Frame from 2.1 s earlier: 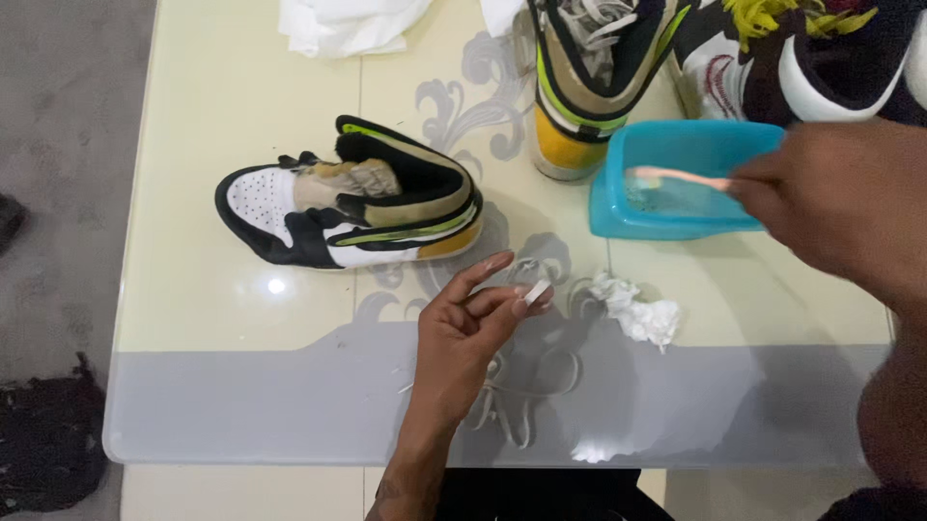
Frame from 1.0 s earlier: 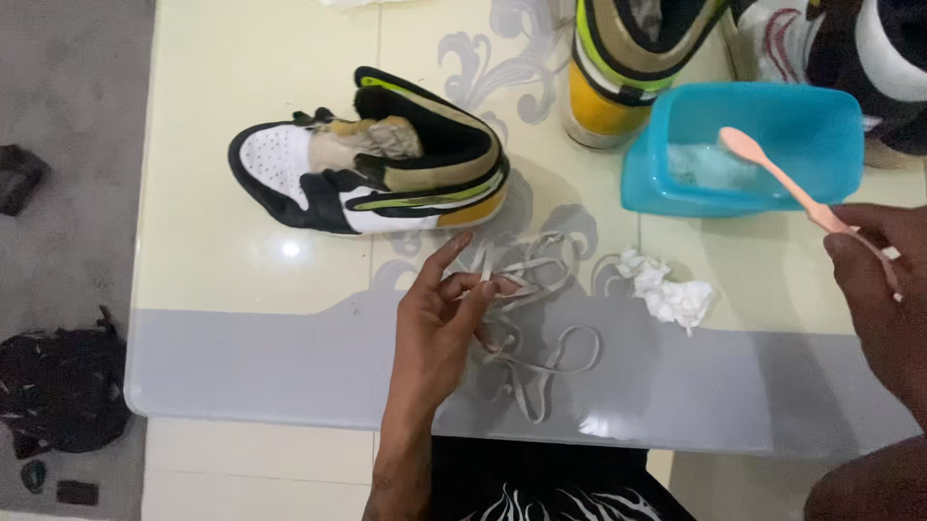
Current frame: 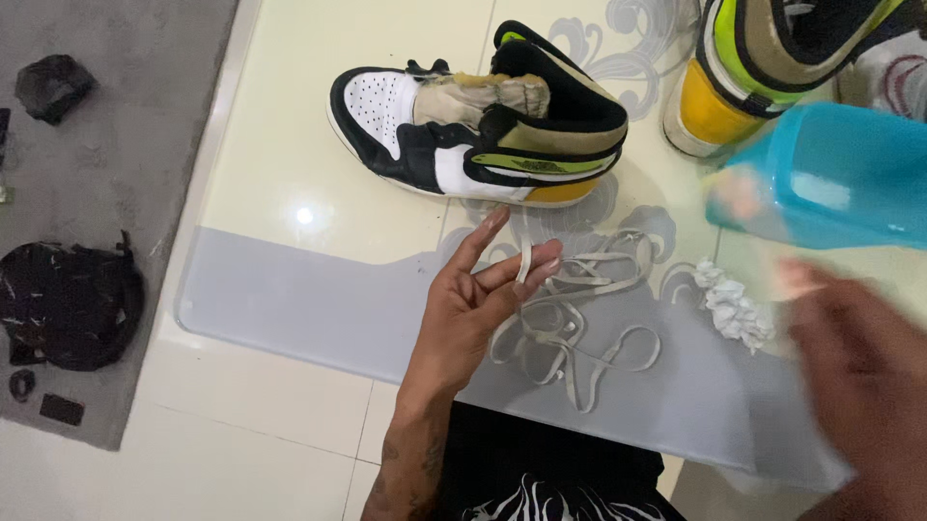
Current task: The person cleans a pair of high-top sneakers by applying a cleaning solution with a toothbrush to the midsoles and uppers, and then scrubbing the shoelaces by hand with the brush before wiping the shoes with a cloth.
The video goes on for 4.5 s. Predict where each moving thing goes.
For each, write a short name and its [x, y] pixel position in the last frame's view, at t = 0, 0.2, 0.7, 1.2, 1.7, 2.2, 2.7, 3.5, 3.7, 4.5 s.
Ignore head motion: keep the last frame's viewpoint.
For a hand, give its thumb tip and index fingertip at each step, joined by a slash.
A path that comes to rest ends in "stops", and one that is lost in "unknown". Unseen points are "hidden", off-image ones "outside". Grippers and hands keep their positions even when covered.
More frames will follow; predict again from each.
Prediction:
pink toothbrush: [775, 249] [577, 298] [556, 293] [546, 291] [538, 277] [543, 268] [571, 271] [574, 264] [561, 271] [553, 269]
loose off-white shoelace: [577, 311] [570, 316] [554, 317] [551, 315] [550, 310] [536, 318] stops
left hand: [526, 281]/[506, 211] [526, 288]/[499, 209] [505, 288]/[469, 211] [500, 289]/[465, 213] [479, 269]/[442, 203] [465, 280]/[419, 200] [498, 285]/[428, 199] [499, 302]/[450, 206] [486, 298]/[442, 205] [454, 259]/[464, 199]
right hand: [806, 302]/[782, 293] [615, 340]/[599, 299] [592, 334]/[574, 298] [578, 329]/[561, 288] [522, 320]/[525, 311] [553, 314]/[531, 280] [603, 309]/[586, 273] [546, 314]/[554, 286] [544, 309]/[548, 302] [580, 300]/[557, 265]

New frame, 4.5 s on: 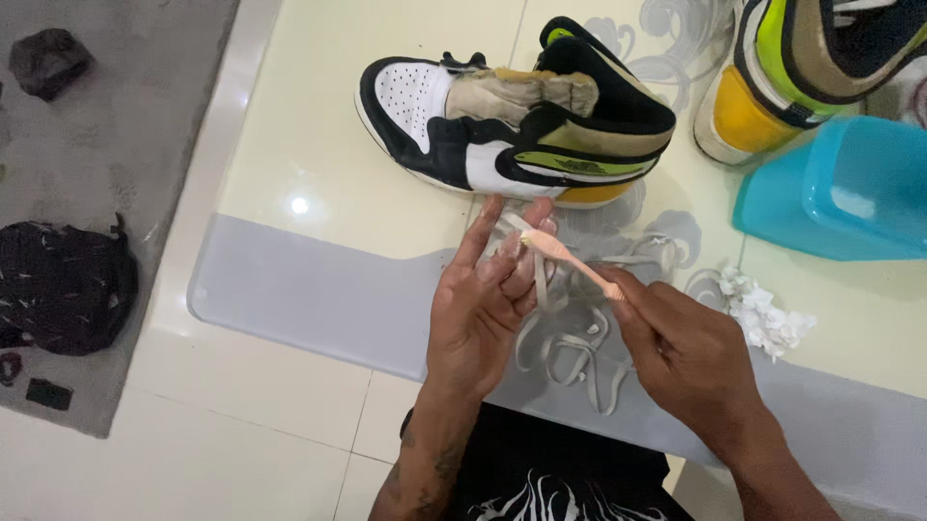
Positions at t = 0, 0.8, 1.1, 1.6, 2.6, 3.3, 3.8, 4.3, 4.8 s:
pink toothbrush: [587, 271] [870, 207] [832, 203] [911, 215] [838, 194] [912, 225] stops
loose off-white shoelace: [577, 321] [629, 343] [622, 341] [619, 340] [612, 332] [619, 326] [598, 346] stops
crumpled white tissue: [765, 314] [765, 314] [765, 314] [765, 314] [765, 314] [765, 314] [700, 282] [668, 249] [638, 247]
left hand: [497, 256]/[501, 196] [730, 250]/[707, 196] [717, 240]/[695, 188] [699, 222]/[685, 180] [652, 244]/[664, 219] [680, 270]/[649, 234] [575, 221]/[647, 215] [510, 252]/[591, 209] [534, 300]/[548, 187]
right hand: [616, 303]/[592, 267] [900, 210]/[905, 216] [881, 202]/[857, 204] outside [884, 198]/[863, 196] [810, 328]/[778, 277] [718, 325]/[710, 287] [680, 258]/[673, 230] [659, 244]/[632, 225]

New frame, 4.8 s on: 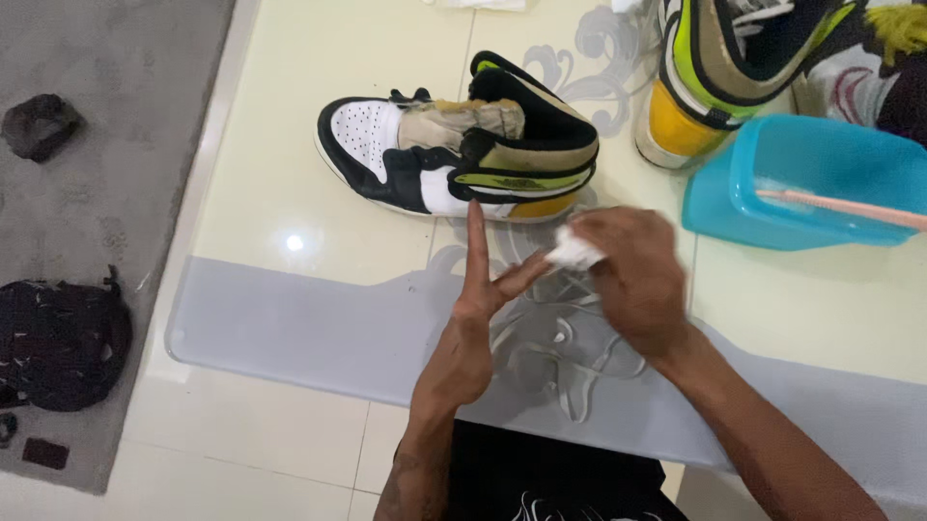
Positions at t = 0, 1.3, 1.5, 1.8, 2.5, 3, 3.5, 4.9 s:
crumpled white tissue: [574, 250] [595, 226] [563, 271] [567, 250] [547, 290] [560, 264] [552, 269] [571, 269]
left hand: [454, 307]/[479, 202] [506, 249]/[509, 212] [514, 264]/[517, 200] [505, 287]/[478, 186] [513, 292]/[471, 188] [518, 296]/[451, 195] [530, 301]/[469, 194] [520, 374]/[536, 232]
right hand: [593, 245]/[567, 230] [595, 236]/[586, 204] [566, 282]/[540, 237] [596, 258]/[551, 216] [575, 293]/[528, 255] [560, 262]/[551, 232] [555, 281]/[539, 240] [562, 248]/[580, 236]

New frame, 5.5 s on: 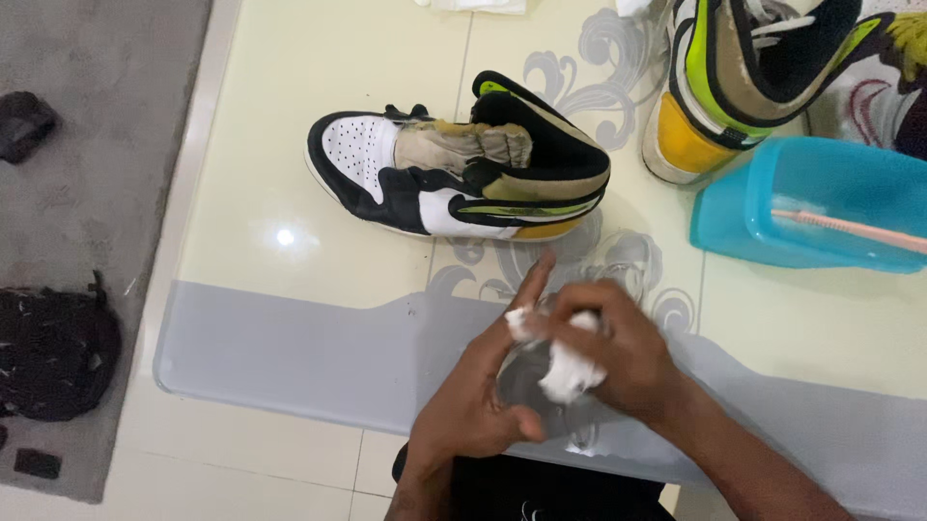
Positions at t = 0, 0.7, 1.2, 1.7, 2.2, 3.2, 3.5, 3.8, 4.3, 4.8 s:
crumpled white tissue: [565, 362] [594, 291] [581, 320] [577, 308] [591, 297] [599, 248] [603, 240] [602, 233] [594, 221] [590, 189]
unlaced black, white and yellow high-top sneaker: [463, 168] [463, 168] [463, 168] [463, 168] [463, 168] [463, 168] [480, 157] [486, 162] stops
left hand: [529, 429]/[541, 271] [515, 408]/[494, 250] [511, 375]/[525, 257] [536, 313]/[538, 286] [561, 242]/[561, 200] [565, 164]/[525, 131] [590, 144]/[562, 112] [604, 146]/[570, 105] [575, 145]/[566, 110] [569, 104]/[546, 46]
right hand: [553, 333]/[549, 307] [603, 293]/[579, 249] [573, 322]/[559, 280] [605, 317]/[573, 277] [639, 280]/[611, 233] [613, 245]/[608, 226] [615, 238]/[612, 216] [618, 228]/[613, 211] [603, 225]/[602, 204] [605, 193]/[604, 179]

